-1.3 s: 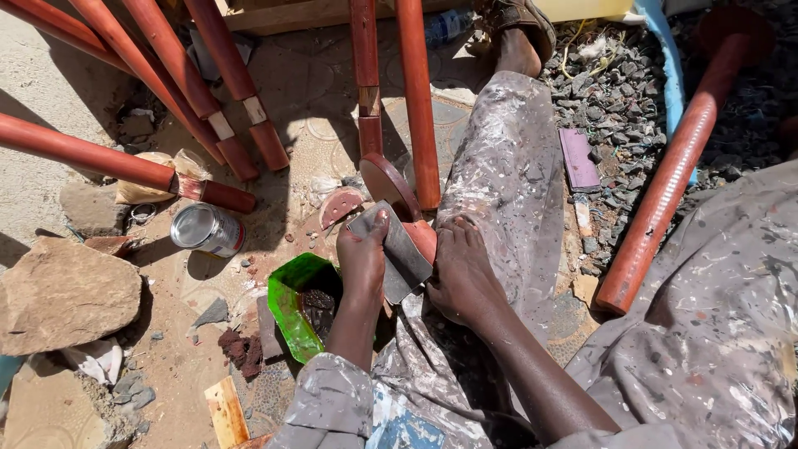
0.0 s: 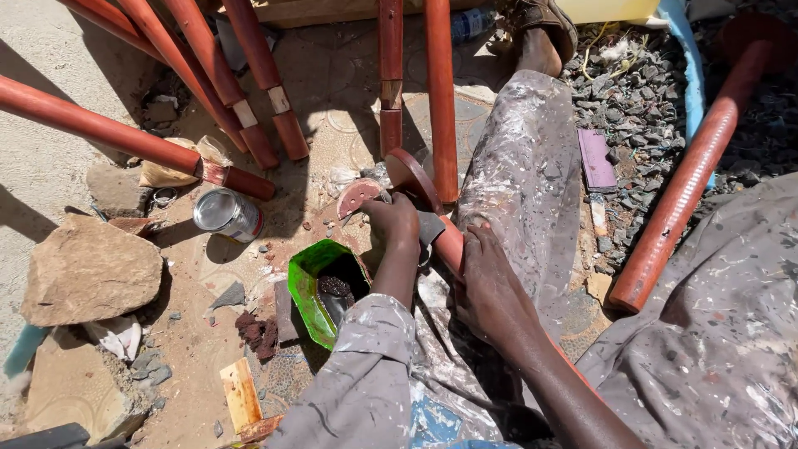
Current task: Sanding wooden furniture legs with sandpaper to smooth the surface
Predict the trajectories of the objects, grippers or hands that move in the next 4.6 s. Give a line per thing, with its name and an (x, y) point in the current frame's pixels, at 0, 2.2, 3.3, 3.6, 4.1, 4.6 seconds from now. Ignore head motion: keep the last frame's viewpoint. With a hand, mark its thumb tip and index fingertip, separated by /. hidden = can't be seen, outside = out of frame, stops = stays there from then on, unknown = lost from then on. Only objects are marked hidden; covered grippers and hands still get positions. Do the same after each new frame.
red wooden leg with round disc end: (517, 306) (548, 318) (543, 294) (537, 278) (556, 304) (582, 348)
folded gray sandpaper sheet: (421, 227) (443, 244) (403, 238) (430, 204) (386, 190) (413, 210)
left hand: (399, 196)/(378, 203) (483, 288)/(517, 249) (406, 208)/(393, 210) (425, 204)/(416, 188) (389, 185)/(384, 179) (413, 212)/(414, 203)
right hand: (455, 291)/(463, 240) (527, 344)/(528, 335) (460, 271)/(482, 232) (448, 256)/(474, 231) (465, 265)/(483, 231) (499, 310)/(530, 276)

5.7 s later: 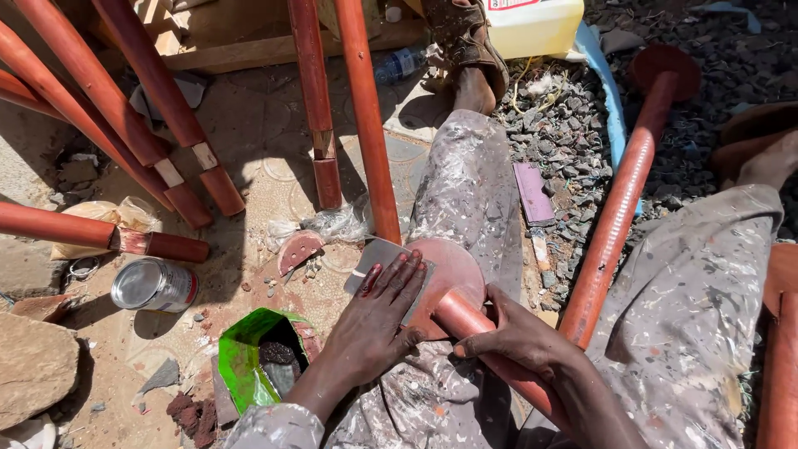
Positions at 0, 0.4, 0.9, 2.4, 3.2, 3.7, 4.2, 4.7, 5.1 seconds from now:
red wooden leg with round disc end: (524, 377) (521, 380) (544, 390) (564, 411) (561, 402) (568, 398) outside (627, 444) (614, 438)
folded gray sandpaper sheet: (387, 274) (402, 248) (418, 241) (408, 274) (377, 261) (364, 268) (392, 281) (441, 267) (390, 264)
left hand: (434, 324)/(431, 260) (443, 298)/(437, 237) (442, 332)/(461, 267) (441, 321)/(462, 277) (379, 291)/(392, 248) (375, 293)/(383, 253) (425, 318)/(460, 276) (461, 337)/(488, 305) (458, 309)/(476, 273)
right hand: (457, 344)/(465, 293) (461, 342)/(475, 302) (450, 345)/(463, 301) (443, 315)/(429, 292) (433, 315)/(428, 292) (434, 310)/(428, 291) (455, 365)/(472, 316) (466, 366)/(477, 329) (466, 361)/(475, 321)

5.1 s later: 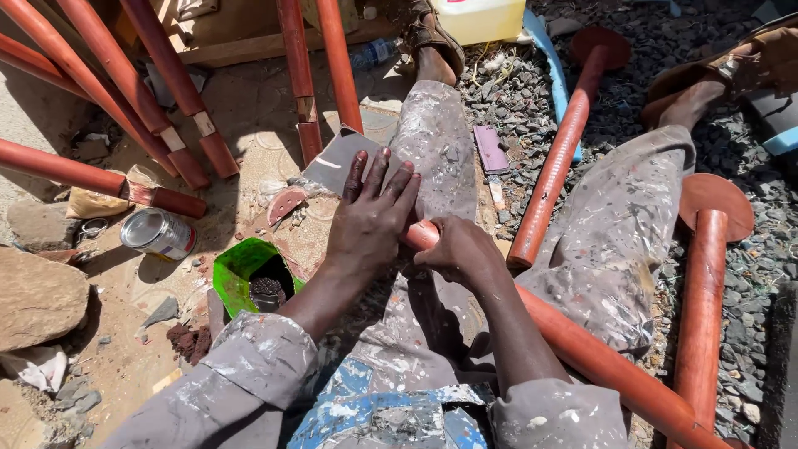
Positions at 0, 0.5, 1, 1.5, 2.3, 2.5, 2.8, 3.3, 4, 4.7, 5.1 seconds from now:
red wooden leg with round disc end: (539, 318) (543, 317) (527, 301) (537, 295) (539, 299) (536, 302) (539, 291) (533, 284) (527, 279) stops
folded gray sandpaper sheet: (349, 168) (375, 170) (387, 151) (391, 152) (426, 161) (430, 170) (365, 140) (394, 192) (369, 180) (377, 188) (398, 185)
left hand: (406, 210)/(418, 177) (409, 212)/(432, 183) (404, 198)/(428, 170) (407, 188)/(436, 185) (424, 198)/(452, 203) (430, 206)/(458, 213) (352, 160)/(373, 132) (388, 185)/(400, 170) (377, 216)/(391, 188) (368, 227)/(405, 203) (378, 240)/(422, 194)
right hand: (417, 260)/(428, 238) (409, 269)/(425, 244) (435, 256)/(443, 232) (440, 246)/(444, 230) (444, 241)/(451, 225) (445, 240)/(452, 227) (446, 242)/(456, 221) (415, 239)/(457, 202) (416, 245)/(454, 205) (427, 251)/(453, 208) (432, 253)/(457, 200)

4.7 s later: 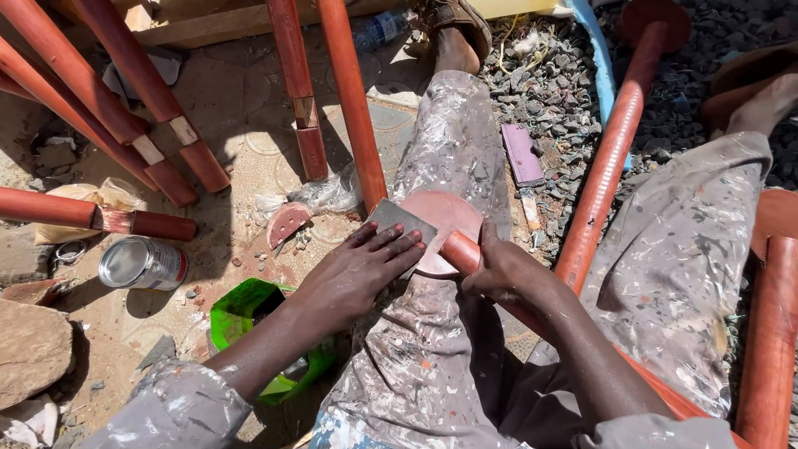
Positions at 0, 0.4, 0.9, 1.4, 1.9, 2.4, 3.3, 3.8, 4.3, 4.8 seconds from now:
red wooden leg with round disc end: (574, 339) (576, 337) (580, 343) (592, 338) (592, 340) (583, 347) (579, 339) (576, 349) (595, 358) (560, 358)
folded gray sandpaper sheet: (399, 232) (424, 228) (418, 220) (397, 228) (402, 209) (433, 215) (404, 239) (386, 247) (393, 259) (401, 258)
left hand: (391, 282)/(433, 249) (404, 296)/(453, 237) (423, 247)/(445, 235) (419, 266)/(436, 238) (426, 246)/(437, 216) (452, 247)/(462, 213) (426, 294)/(438, 247) (397, 262)/(401, 221) (397, 275)/(405, 241) (377, 312)/(398, 251)
right hand: (458, 297)/(484, 241) (463, 301)/(488, 230) (462, 299)/(488, 230) (458, 293)/(489, 226) (459, 293)/(488, 227) (464, 291)/(488, 227) (460, 291)/(481, 236) (498, 327)/(491, 307) (459, 286)/(447, 253) (438, 302)/(424, 267)

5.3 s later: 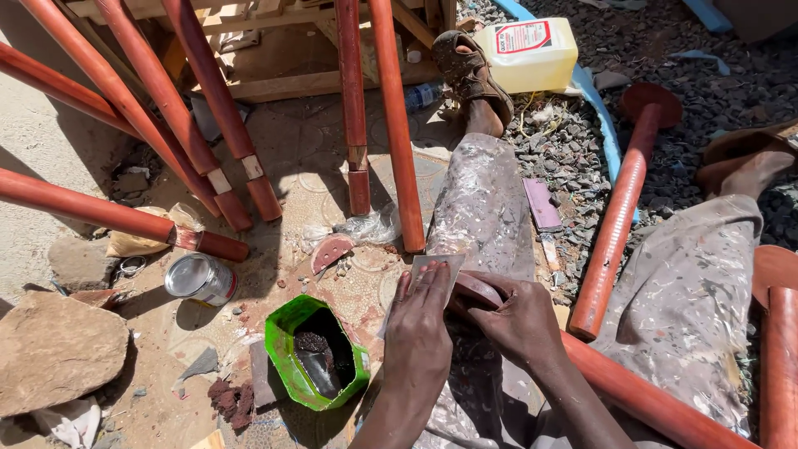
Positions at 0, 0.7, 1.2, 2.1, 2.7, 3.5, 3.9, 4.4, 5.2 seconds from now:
red wooden leg with round disc end: (586, 364) (576, 356) (540, 360) (588, 370) (565, 351) (598, 342) (627, 296) (594, 279) (586, 326)
folded gray sandpaper sheet: (430, 281) (407, 280) (409, 290) (444, 259) (405, 232) (394, 224) (414, 247) (388, 237) (378, 275)
left hand: (424, 304)/(436, 262) (424, 283)/(432, 268) (394, 339)/(417, 290) (448, 305)/(476, 265) (405, 274)/(431, 236) (427, 264)/(442, 216) (429, 296)/(460, 252) (420, 282)/(440, 240) (400, 297)/(426, 276)
right hand: (476, 305)/(464, 270) (469, 315)/(457, 276) (431, 350)/(425, 325) (485, 308)/(495, 310) (453, 279)/(456, 285) (520, 311)/(523, 298) (506, 277)/(505, 262) (493, 274)/(498, 255) (496, 304)/(498, 292)

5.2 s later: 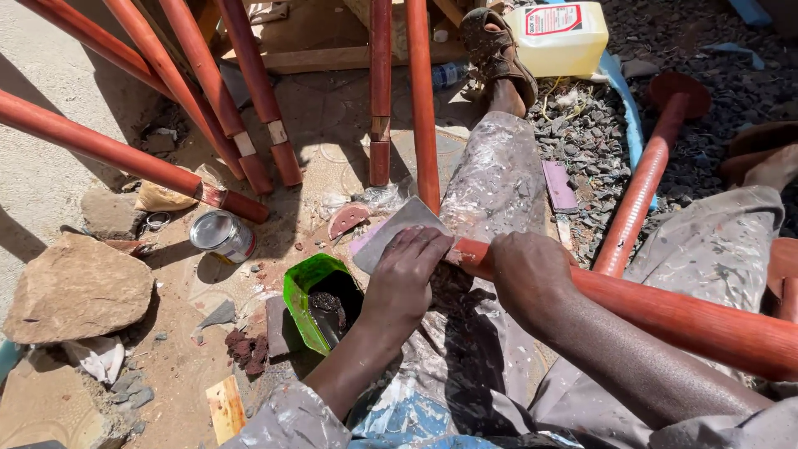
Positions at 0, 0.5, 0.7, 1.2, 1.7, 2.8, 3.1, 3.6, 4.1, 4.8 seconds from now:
red wooden leg with round disc end: (598, 297) (598, 325) (582, 335) (576, 359) (611, 364) (599, 344) (596, 344) (607, 343) (612, 346) (617, 360)
folded gray sandpaper sheet: (399, 234) (402, 249) (429, 254) (409, 225) (425, 309) (424, 275) (419, 255) (429, 280) (430, 234) (450, 251)
left hand: (418, 258)/(445, 239) (416, 279)/(439, 249) (430, 292)/(460, 260) (417, 239)/(414, 215) (430, 342)/(460, 305) (457, 304)/(461, 280) (457, 294)/(465, 258) (465, 308)/(470, 281) (465, 253)/(467, 229) (460, 297)/(494, 277)
right hand: (511, 272)/(513, 261) (506, 286)/(508, 273) (517, 292)/(510, 276) (530, 321)/(522, 288) (516, 325)/(530, 293) (469, 318)/(515, 227) (473, 317)/(514, 226) (487, 311)/(515, 222) (494, 314)/(519, 226) (507, 314)/(528, 270)

